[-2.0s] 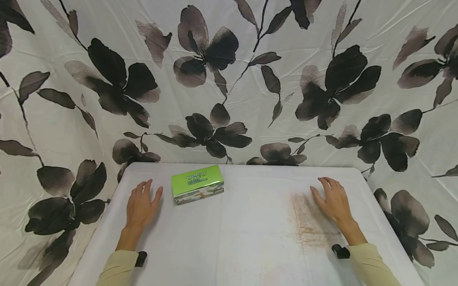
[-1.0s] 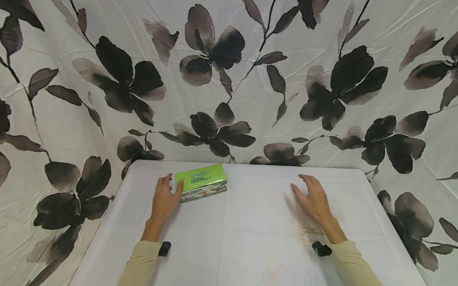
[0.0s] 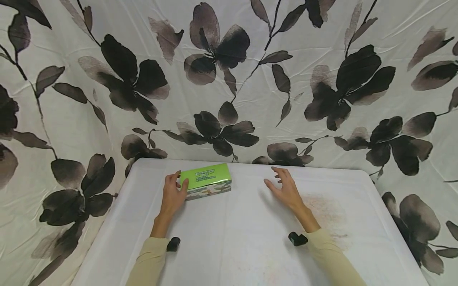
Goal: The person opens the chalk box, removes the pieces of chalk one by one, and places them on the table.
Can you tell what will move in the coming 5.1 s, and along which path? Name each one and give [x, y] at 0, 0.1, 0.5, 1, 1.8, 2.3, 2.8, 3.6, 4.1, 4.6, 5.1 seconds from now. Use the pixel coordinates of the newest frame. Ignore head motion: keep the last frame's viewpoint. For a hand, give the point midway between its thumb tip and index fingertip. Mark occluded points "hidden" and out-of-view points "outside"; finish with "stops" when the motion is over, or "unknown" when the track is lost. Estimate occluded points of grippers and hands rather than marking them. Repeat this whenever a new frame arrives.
green cardboard chalk box: [206, 181] [207, 181] [212, 181] [218, 182] [221, 182] [225, 185] [229, 188] [234, 195] [237, 201] [240, 205] [241, 206]
left hand: [178, 175] [179, 175] [183, 175] [188, 174] [192, 175] [196, 177] [200, 179] [205, 186] [208, 191] [210, 196] [211, 198]
right hand: [261, 174] [258, 173] [248, 173] [238, 170] [235, 171] [239, 174] [243, 178] [250, 185] [254, 191] [257, 196] [256, 197]

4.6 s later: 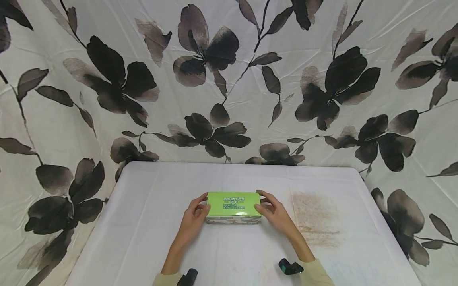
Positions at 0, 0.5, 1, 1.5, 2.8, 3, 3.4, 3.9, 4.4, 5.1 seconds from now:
left hand: [203, 198] [204, 200] [209, 205] stops
right hand: [250, 197] [249, 198] [237, 199] [228, 204] [230, 197] [233, 192] [242, 190] [253, 188] [252, 181] [250, 184]

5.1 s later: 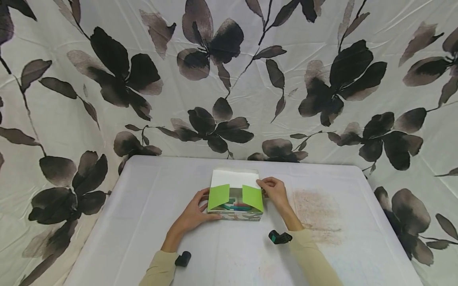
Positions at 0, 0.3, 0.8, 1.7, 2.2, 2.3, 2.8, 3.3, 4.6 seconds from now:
left hand: [210, 201] [210, 201] [206, 197] [208, 204] [201, 208] [200, 208] [198, 208] [201, 209] [214, 212]
right hand: [252, 181] [254, 180] [253, 185] [250, 204] [259, 206] [261, 207] [262, 207] [258, 210] [248, 213]

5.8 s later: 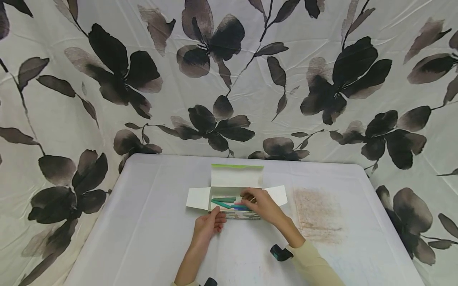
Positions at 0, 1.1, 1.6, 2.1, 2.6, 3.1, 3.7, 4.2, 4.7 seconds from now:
pink chalk stick: [242, 204] [243, 204] [243, 198] [255, 191] [271, 183] [292, 181] [301, 195] [299, 203] [298, 204]
right hand: [234, 198] [232, 204] [231, 195] [245, 184] [262, 176] [286, 174] [294, 187] [291, 194] [291, 191]

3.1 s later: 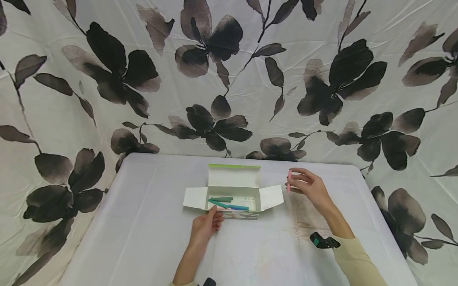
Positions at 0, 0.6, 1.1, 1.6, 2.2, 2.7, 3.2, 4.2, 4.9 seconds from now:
pink chalk stick: [289, 181] [297, 195] [296, 203] stops
right hand: [283, 174] [291, 187] [288, 194] [288, 191] [280, 179] [264, 176] [241, 188] [230, 205] [230, 206]

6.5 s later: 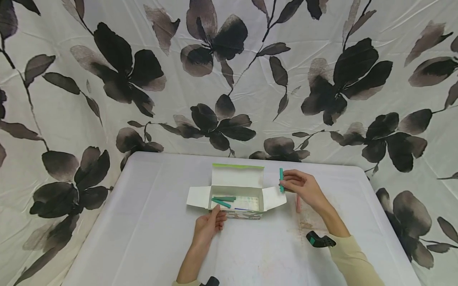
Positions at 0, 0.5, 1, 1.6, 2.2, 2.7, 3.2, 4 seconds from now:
teal chalk stick: [282, 180] [297, 187] [305, 198] [304, 204] stops
right hand: [275, 178] [289, 184] [299, 194] [298, 200] [298, 190] [288, 181] [271, 175] [240, 189]

